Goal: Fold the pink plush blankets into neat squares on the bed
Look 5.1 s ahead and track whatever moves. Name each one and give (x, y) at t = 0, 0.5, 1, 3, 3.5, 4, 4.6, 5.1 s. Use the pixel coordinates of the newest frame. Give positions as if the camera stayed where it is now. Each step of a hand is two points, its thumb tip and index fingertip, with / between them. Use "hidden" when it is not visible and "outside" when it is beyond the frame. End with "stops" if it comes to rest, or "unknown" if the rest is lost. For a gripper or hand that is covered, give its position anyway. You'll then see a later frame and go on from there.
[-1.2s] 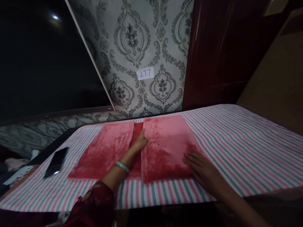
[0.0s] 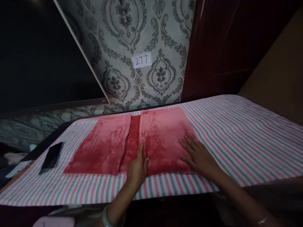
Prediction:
pink plush blanket: (136, 141) (136, 141) (136, 141) (134, 145) (160, 142) (169, 141) (171, 141) (162, 121)
left hand: (147, 158)/(141, 143) (162, 157)/(158, 139) (155, 163)/(154, 146) (127, 109)/(129, 96) (140, 118)/(139, 113) (140, 128)/(137, 126) (147, 147)/(134, 135) (122, 105)/(119, 91)
right hand: (181, 156)/(179, 140) (172, 136)/(168, 125) (160, 127)/(158, 120) (137, 92)/(130, 99) (171, 122)/(168, 122) (182, 117)/(181, 112) (181, 114)/(181, 113) (199, 95)/(204, 84)

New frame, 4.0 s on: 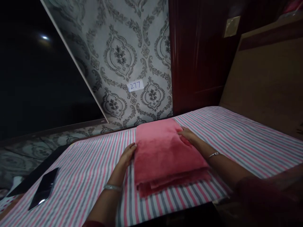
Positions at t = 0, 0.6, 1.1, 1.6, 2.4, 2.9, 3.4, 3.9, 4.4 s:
pink plush blanket: (166, 153) (167, 153) (155, 136) (154, 156) (152, 149) (150, 144) (153, 156) stops
left hand: (138, 144)/(136, 143) (146, 162)/(133, 152) (122, 124)/(119, 113) (118, 151)/(119, 151) unknown
right hand: (176, 130)/(174, 125) (174, 127)/(174, 126) (182, 112)/(186, 103) (206, 149)/(205, 149) unknown

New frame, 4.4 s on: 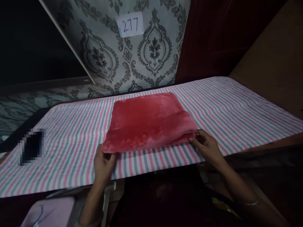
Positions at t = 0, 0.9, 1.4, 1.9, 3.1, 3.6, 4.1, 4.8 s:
left hand: (116, 149)/(111, 147) (110, 148)/(109, 147) (113, 151)/(106, 152) unknown
right hand: (188, 137)/(191, 134) (189, 132)/(192, 135) (187, 135)/(189, 135) (186, 136)/(190, 136) (192, 135)/(188, 125) (189, 131)/(188, 127) unknown

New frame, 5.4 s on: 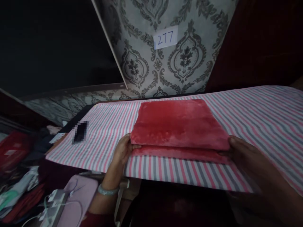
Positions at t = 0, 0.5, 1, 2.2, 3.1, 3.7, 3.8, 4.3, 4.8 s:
left hand: (134, 134)/(137, 134) (139, 138)/(138, 141) (131, 137)/(137, 137) (156, 116)/(155, 107) (165, 120)/(158, 110) (158, 118)/(151, 109) (163, 112)/(161, 105) (141, 112)/(141, 115) (146, 107)/(144, 107)
right hand: (225, 141)/(225, 140) (217, 143)/(217, 146) (222, 144)/(223, 150) (190, 113)/(187, 100) (186, 113)/(191, 106) (184, 109)/(186, 102) (179, 104)/(178, 98) (169, 112)/(169, 106) (170, 112)/(169, 106)

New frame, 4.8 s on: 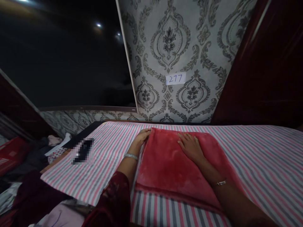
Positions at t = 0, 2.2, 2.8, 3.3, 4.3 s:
pink plush blanket: (182, 164) (185, 168) (185, 166) (185, 166) (188, 170)
left hand: (156, 133)/(154, 132) (154, 164)/(153, 159) (146, 170)/(146, 170) (142, 166)/(144, 172) (140, 156)/(142, 153)
right hand: (180, 141)/(178, 134) (181, 142)/(179, 135) (187, 155)/(184, 146) (187, 155)/(183, 145) (162, 165)/(158, 148)

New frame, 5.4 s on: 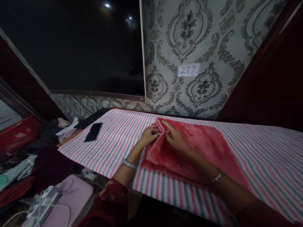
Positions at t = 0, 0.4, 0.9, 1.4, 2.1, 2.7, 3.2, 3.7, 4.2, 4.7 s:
pink plush blanket: (192, 153) (191, 153) (191, 153) (191, 152) (186, 150) (185, 150) (190, 151) (189, 149) (189, 149) (191, 149)
left hand: (160, 134)/(159, 135) (154, 135)/(155, 137) (161, 129)/(161, 131) (156, 126)/(156, 128) (161, 120)/(161, 122) (159, 120)/(160, 121) (169, 147)/(166, 138) (162, 153)/(162, 145) (161, 153)/(159, 144) (156, 153)/(155, 149)
right hand: (167, 135)/(159, 125) (169, 138)/(164, 136) (169, 138)/(163, 133) (169, 139)/(162, 129) (183, 138)/(183, 131) (184, 138)/(183, 131) (183, 138)/(183, 130) (249, 164)/(239, 167) (239, 173)/(238, 179) (248, 178)/(243, 176)

